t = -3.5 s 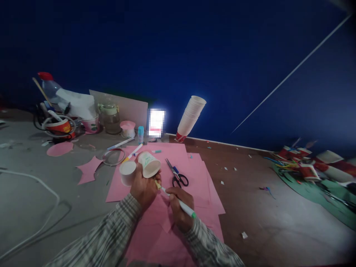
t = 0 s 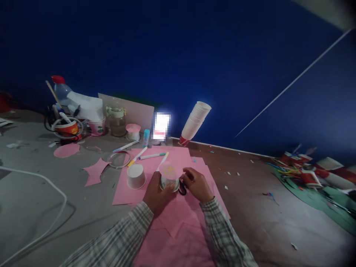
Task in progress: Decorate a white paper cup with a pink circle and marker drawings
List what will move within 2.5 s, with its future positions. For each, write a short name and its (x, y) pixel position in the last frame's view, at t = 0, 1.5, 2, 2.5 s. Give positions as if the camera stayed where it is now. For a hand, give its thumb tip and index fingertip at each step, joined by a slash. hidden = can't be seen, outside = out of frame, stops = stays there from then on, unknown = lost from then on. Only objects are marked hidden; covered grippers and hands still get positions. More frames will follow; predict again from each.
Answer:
white paper cup with pink circle and drawings: (170, 178) (174, 180) stops

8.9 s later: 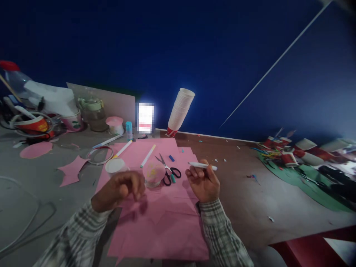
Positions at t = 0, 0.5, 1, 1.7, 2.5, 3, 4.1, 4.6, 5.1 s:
white marker with blue end: (202, 166) (194, 168) (183, 169) (184, 189) (183, 186) (183, 187) (180, 185) (181, 184) (180, 181)
left hand: (136, 188)/(135, 197) (150, 187)/(149, 172) (161, 183)/(157, 171) (161, 179)/(157, 167) stops
right hand: (209, 164)/(202, 166) (192, 166)/(187, 162) (183, 171)/(177, 163) (178, 183)/(171, 179) (176, 180)/(170, 176) (176, 179)/(169, 178) (172, 179)/(167, 177) (172, 178)/(166, 177) (170, 175)/(165, 174)

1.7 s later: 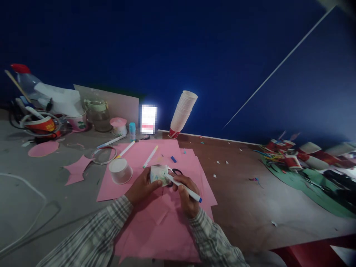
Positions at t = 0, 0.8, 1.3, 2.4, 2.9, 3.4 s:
white marker with blue end: (186, 190) (184, 187) (184, 187) (182, 186) (183, 185) (182, 182)
right hand: (180, 184)/(173, 179) (178, 181)/(172, 177) (178, 180)/(171, 178) (174, 180)/(169, 178) (174, 179)/(168, 178) (172, 175)/(167, 175)

